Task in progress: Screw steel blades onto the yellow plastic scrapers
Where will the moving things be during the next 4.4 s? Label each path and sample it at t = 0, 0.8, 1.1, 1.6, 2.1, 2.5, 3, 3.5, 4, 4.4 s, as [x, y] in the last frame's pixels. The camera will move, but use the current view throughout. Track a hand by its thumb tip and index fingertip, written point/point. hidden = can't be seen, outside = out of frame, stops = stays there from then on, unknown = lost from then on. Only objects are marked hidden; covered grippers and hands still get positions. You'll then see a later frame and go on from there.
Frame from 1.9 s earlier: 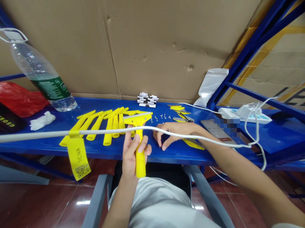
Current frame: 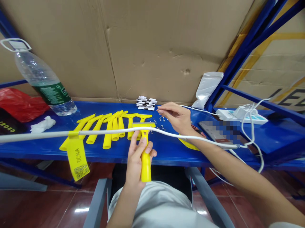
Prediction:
yellow plastic scraper: [145, 149] [153, 152] [153, 152] [153, 153] [152, 152] [150, 149] [149, 150] [148, 149] [151, 151] [151, 151]
red and black screwdriver: [198, 130] [198, 130] [198, 130] [198, 130] [198, 130] [198, 130] [191, 125] [192, 98] [213, 109] [195, 113]
tiny silver screw: [158, 110] hidden hidden [150, 124] [151, 125] hidden hidden hidden hidden hidden
left hand: [148, 137]/[140, 127] [156, 140]/[148, 127] [157, 140]/[150, 128] [158, 141]/[151, 128] [157, 141]/[149, 127] [153, 140]/[145, 127] [154, 140]/[146, 127] [151, 140]/[142, 128] [156, 141]/[146, 128] [156, 141]/[146, 128]
right hand: [159, 112]/[158, 110] [151, 128]/[149, 128] [150, 130]/[150, 129] [150, 129]/[153, 128] [149, 128]/[152, 126] [170, 115]/[173, 113] [187, 126]/[189, 125] [189, 98]/[200, 84] [207, 106]/[228, 99] [193, 108]/[207, 100]

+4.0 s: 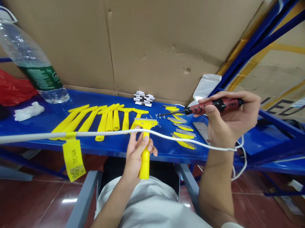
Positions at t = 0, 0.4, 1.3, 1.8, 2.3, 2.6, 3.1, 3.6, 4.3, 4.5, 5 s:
yellow plastic scraper: [145, 146] [145, 146] [144, 146] [145, 144] [141, 143] [141, 143] [139, 141] [136, 141] [134, 142] stops
red and black screwdriver: [212, 106] [193, 109] [189, 110] [189, 114] [186, 116] [188, 115] [190, 111] [184, 113] [181, 108] [180, 111] [183, 111]
left hand: [151, 136]/[142, 123] [151, 136]/[142, 123] [149, 136]/[141, 123] [151, 134]/[141, 122] [149, 134]/[140, 120] [149, 134]/[139, 120] [148, 132]/[140, 121] [145, 131]/[138, 123] [142, 132]/[135, 125] stops
right hand: [204, 105]/[225, 99] [190, 106]/[205, 99] [188, 108]/[203, 98] [182, 116]/[201, 101] [180, 115]/[198, 104] [186, 113]/[199, 104] [183, 111]/[201, 102] [176, 116]/[191, 103] [177, 116]/[192, 98] [176, 115]/[191, 102] [175, 117]/[193, 103]

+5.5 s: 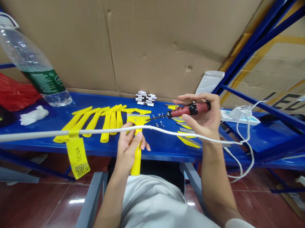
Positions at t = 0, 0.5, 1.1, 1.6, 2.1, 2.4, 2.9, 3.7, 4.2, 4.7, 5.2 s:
right hand: [180, 117]/[194, 100] [179, 118]/[194, 99] [177, 115]/[190, 104] [177, 116]/[190, 105] [176, 118]/[190, 101] [178, 119]/[193, 100] [177, 121]/[191, 100] [175, 119]/[190, 102] [174, 120]/[189, 105] [174, 121]/[190, 104] [177, 122]/[191, 105]

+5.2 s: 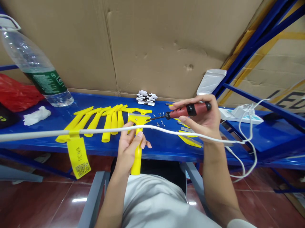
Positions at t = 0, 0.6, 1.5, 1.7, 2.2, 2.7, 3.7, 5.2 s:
yellow plastic scraper: [138, 142] [139, 143] [139, 142] [138, 142] [139, 142] [162, 139] stops
red and black screwdriver: [187, 111] [187, 112] [187, 111] [187, 112] [187, 112] [216, 106] [213, 105] [209, 111]
left hand: [145, 132]/[138, 123] [145, 132]/[139, 124] [145, 132]/[139, 125] [145, 132]/[138, 124] [146, 132]/[139, 124] [170, 128]/[160, 119] [171, 129]/[162, 120] [168, 128]/[161, 121]
right hand: [178, 121]/[192, 104] [176, 121]/[191, 106] [176, 120]/[191, 105] [174, 123]/[192, 106] [176, 121]/[192, 106] [197, 114]/[226, 95] [200, 108]/[221, 96] [193, 115]/[216, 101]

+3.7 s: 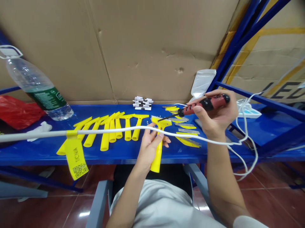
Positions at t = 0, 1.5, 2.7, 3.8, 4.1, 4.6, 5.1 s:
yellow plastic scraper: [159, 142] [157, 143] [152, 149] [151, 150] [151, 151] [150, 152] [150, 154]
red and black screwdriver: [200, 106] [196, 113] [189, 115] [186, 118] [188, 119] [185, 119] [187, 119]
left hand: [166, 132]/[158, 124] [163, 132]/[156, 125] [159, 138]/[149, 132] [156, 140]/[146, 134] [157, 139]/[146, 133] [154, 140]/[144, 133] [156, 144]/[145, 135]
right hand: [189, 109]/[206, 96] [182, 118]/[201, 103] [172, 130]/[192, 101] [170, 131]/[193, 101] [168, 133]/[190, 105] [168, 130]/[187, 106] [167, 128]/[195, 102]

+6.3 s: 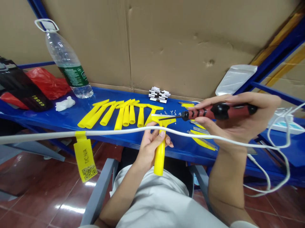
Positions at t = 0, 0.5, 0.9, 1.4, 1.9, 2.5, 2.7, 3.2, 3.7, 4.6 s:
yellow plastic scraper: [161, 142] [161, 142] [161, 142] [161, 142] [161, 142] [161, 143] [162, 143] [164, 148] stops
left hand: [170, 133]/[158, 124] [170, 133]/[157, 124] [170, 134]/[157, 124] [170, 134]/[157, 125] [170, 134]/[158, 125] [169, 133]/[158, 125] [170, 134]/[160, 125] [175, 137]/[165, 130] stops
right hand: [191, 121]/[233, 99] [188, 121]/[233, 93] [189, 123]/[233, 93] [188, 123]/[233, 92] [187, 127]/[238, 92] [188, 128]/[240, 85] [186, 124]/[247, 89] [189, 125]/[244, 87] [193, 124]/[244, 91] [196, 119]/[240, 86]

